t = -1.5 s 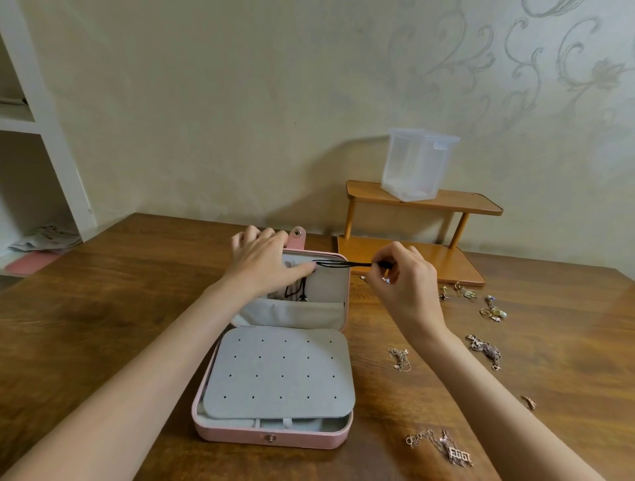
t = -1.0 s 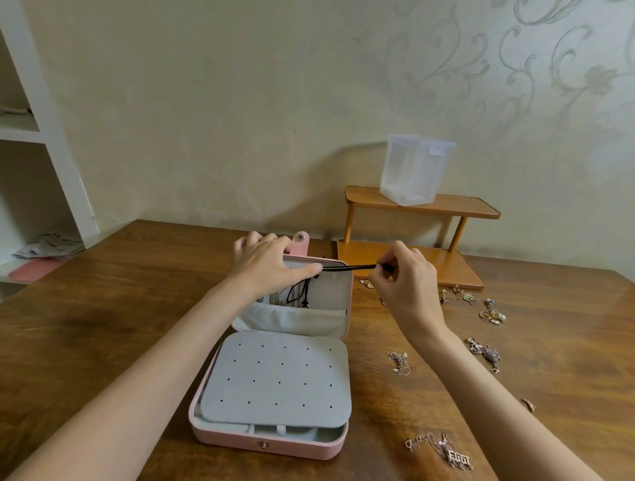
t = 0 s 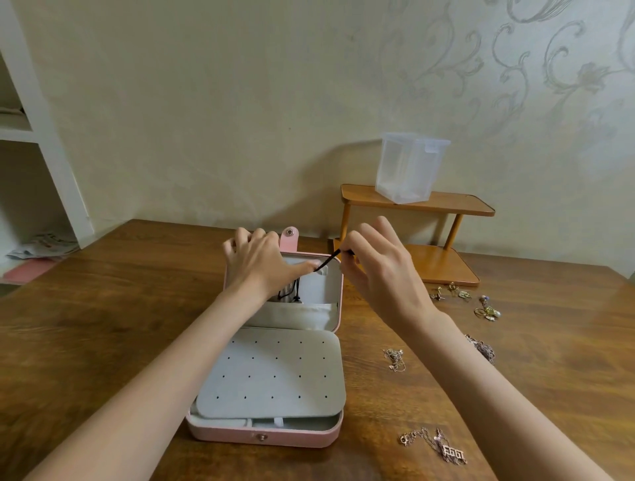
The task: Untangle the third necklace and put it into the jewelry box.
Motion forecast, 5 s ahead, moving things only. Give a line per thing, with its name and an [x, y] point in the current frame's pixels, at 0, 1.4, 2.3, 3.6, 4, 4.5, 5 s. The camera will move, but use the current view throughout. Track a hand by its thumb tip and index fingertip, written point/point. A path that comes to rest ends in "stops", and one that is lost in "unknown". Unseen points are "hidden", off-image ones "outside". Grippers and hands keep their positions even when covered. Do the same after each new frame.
pink jewelry box: [273, 352] [275, 358] [271, 355] [274, 352] [274, 347] [271, 357] [300, 360]
black cord necklace: [323, 263] [295, 284] [298, 283] [300, 271] [309, 297] stops
thin chain necklace: [395, 359] [395, 359] [395, 359] [395, 359] [395, 359] [395, 359] [412, 377]
left hand: [317, 258]/[274, 253] [310, 299]/[275, 249] [307, 293]/[280, 242] [276, 247]/[271, 250] [274, 247]/[268, 256] [285, 268]/[289, 272] [375, 289]/[384, 296]
right hand: [349, 243]/[350, 252] [311, 299]/[301, 296] [322, 287]/[309, 290] [282, 309]/[285, 311] [316, 257]/[312, 266] [350, 275]/[336, 279] [387, 356]/[394, 350]

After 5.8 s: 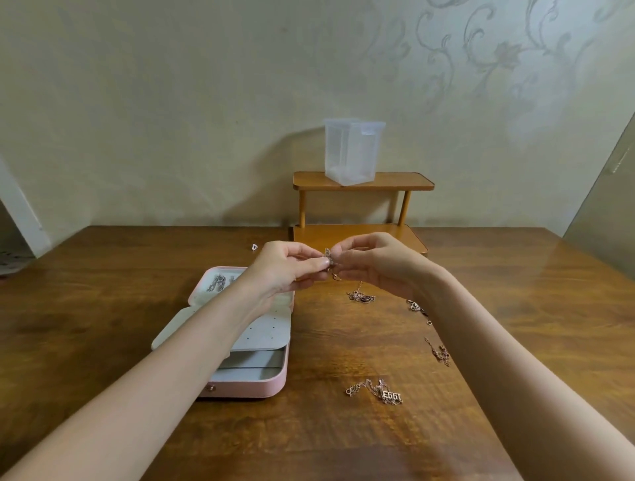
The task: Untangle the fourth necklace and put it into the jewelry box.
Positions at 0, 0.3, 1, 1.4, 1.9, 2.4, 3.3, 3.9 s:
thin chain necklace: [329, 261] [326, 260] [319, 266] [327, 262] [315, 247] [316, 258] [299, 241] [295, 242]
left hand: [329, 261]/[328, 257] [318, 252]/[322, 252] [310, 253]/[313, 256] [325, 259]/[329, 254] [310, 233]/[310, 230] [308, 246]/[311, 244] [271, 201]/[277, 201] [322, 175]/[321, 176]
right hand: [333, 257]/[329, 259] [332, 259]/[327, 261] [336, 256]/[334, 257] [326, 265]/[326, 255] [335, 287]/[335, 290] [327, 218]/[331, 227] [358, 253]/[360, 258] [307, 199]/[291, 204]

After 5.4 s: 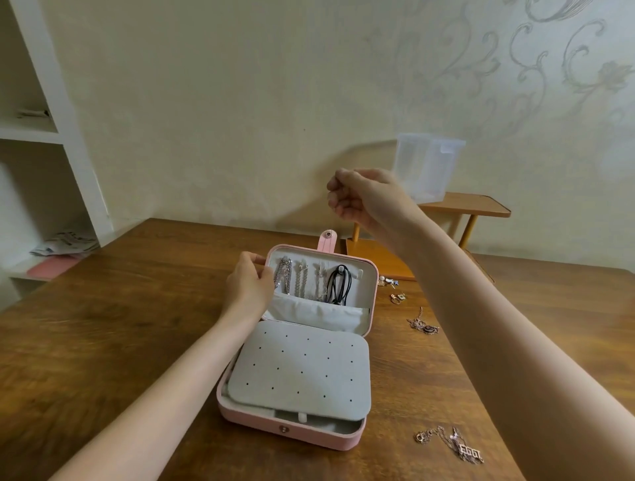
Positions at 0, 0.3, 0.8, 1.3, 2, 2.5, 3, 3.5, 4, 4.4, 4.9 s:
pink jewelry box: [303, 349] [322, 341] [322, 341] [323, 341] [324, 340] [318, 348] [326, 346] [326, 347] [326, 347] [315, 348] [304, 366]
thin chain necklace: [332, 233] [319, 251] [328, 260] [326, 265] [331, 265] [326, 269] [325, 275] [330, 276] [329, 285] [316, 289] [338, 300]
left hand: [265, 262]/[262, 255] [276, 261]/[271, 252] [338, 266]/[309, 253] [327, 253]/[313, 250] [323, 257]/[312, 247] [332, 269]/[305, 255] [316, 266]/[311, 247] [322, 253]/[316, 240] [322, 253]/[313, 242] [314, 256]/[303, 244] [311, 280]/[301, 274]
right hand: [337, 174]/[328, 189] [323, 198]/[314, 216] [333, 206]/[324, 220] [345, 210]/[333, 222] [360, 233]/[356, 252] [309, 292]/[308, 303] [349, 235]/[341, 247] [348, 262]/[348, 271] [328, 292]/[332, 299] [317, 291]/[316, 287] [398, 265]/[393, 268]

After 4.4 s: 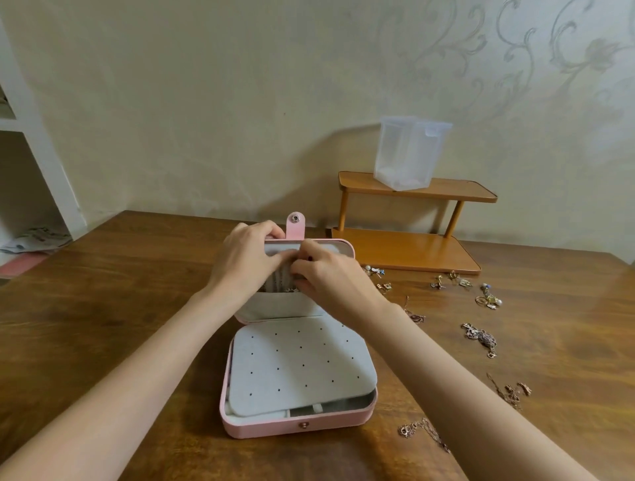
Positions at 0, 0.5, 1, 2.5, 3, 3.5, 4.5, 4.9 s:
pink jewelry box: [298, 342] [287, 361] [300, 360] [334, 363] stops
thin chain necklace: [291, 283] [312, 296] stops
chain necklace with dark pendant: [415, 316] [415, 316] [417, 314] [542, 364] [526, 350] [503, 333] [487, 313] [491, 327]
left hand: [295, 246]/[283, 234] [293, 272]/[283, 266] [306, 276]/[302, 264] [438, 301]/[444, 296] [424, 287]/[427, 283] [410, 284]/[416, 288] [402, 270]/[411, 282] [410, 286]/[408, 296]
right hand: [298, 283]/[297, 279] [383, 254]/[378, 257] [409, 314]/[407, 310] [445, 307]/[439, 310] [424, 284]/[423, 285] [413, 286]/[422, 293] [408, 277]/[413, 287] [405, 298]/[417, 296]

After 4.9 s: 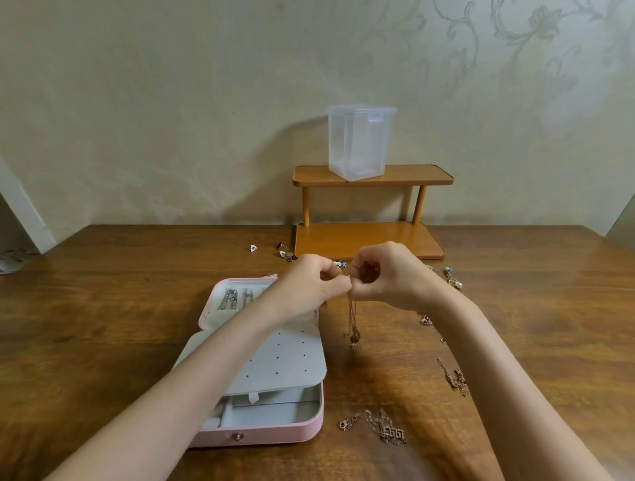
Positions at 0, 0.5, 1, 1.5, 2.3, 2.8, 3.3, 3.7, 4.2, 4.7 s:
pink jewelry box: [274, 361] [274, 361] [274, 361] [274, 361] [274, 361] [274, 361] [250, 358] [247, 350] [230, 353] [227, 354]
chain necklace with dark pendant: [352, 315] [351, 306] [355, 305] [351, 303] [361, 272] [336, 302] [357, 244] [325, 228] [290, 243] [292, 252]
left hand: [349, 277]/[348, 287] [341, 264]/[347, 272] [354, 270]/[350, 259] [345, 276]/[342, 273] [314, 239]/[324, 239] [336, 228]/[344, 232] [280, 278]/[285, 284] [276, 247]/[279, 254] [272, 243]/[280, 244] [309, 266]/[283, 261]
right hand: [344, 290]/[352, 287] [344, 279]/[350, 258] [351, 271]/[358, 247] [361, 283]/[352, 272] [347, 260]/[345, 275] [318, 250]/[311, 253] [332, 150]/[318, 163] [319, 139]/[305, 146] [296, 151]/[282, 162] [293, 184]/[280, 194]

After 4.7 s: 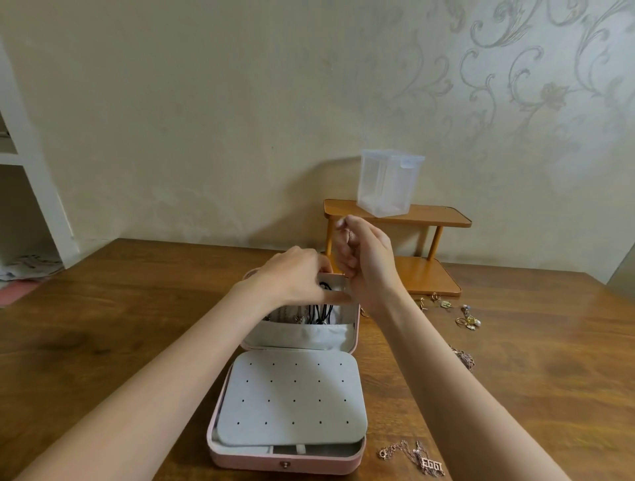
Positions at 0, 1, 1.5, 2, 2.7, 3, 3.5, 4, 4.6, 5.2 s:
pink jewelry box: [294, 375] [295, 375] [298, 377] [296, 377] [293, 379] [290, 378] [292, 377] [293, 378] [290, 381] [294, 388]
chain necklace with dark pendant: [340, 283] [344, 287] [343, 293] [341, 300] [340, 304] [332, 313] [337, 315] [336, 300] [336, 303] [331, 319]
left hand: [352, 296]/[326, 290] [343, 288]/[333, 279] [335, 290]/[322, 289] [333, 294]/[326, 285] [337, 288]/[335, 269] [328, 288]/[328, 286] [329, 292]/[340, 273] [327, 287]/[335, 265] [327, 286]/[333, 267] [321, 306]/[324, 295]
right hand: [344, 221]/[334, 230] [364, 242]/[356, 264] [321, 288]/[318, 307] [388, 231]/[377, 243] [340, 243]/[330, 276] [317, 249]/[326, 298] [337, 267]/[353, 294] [331, 319]/[330, 319] [335, 301]/[332, 304] [382, 316]/[383, 319]

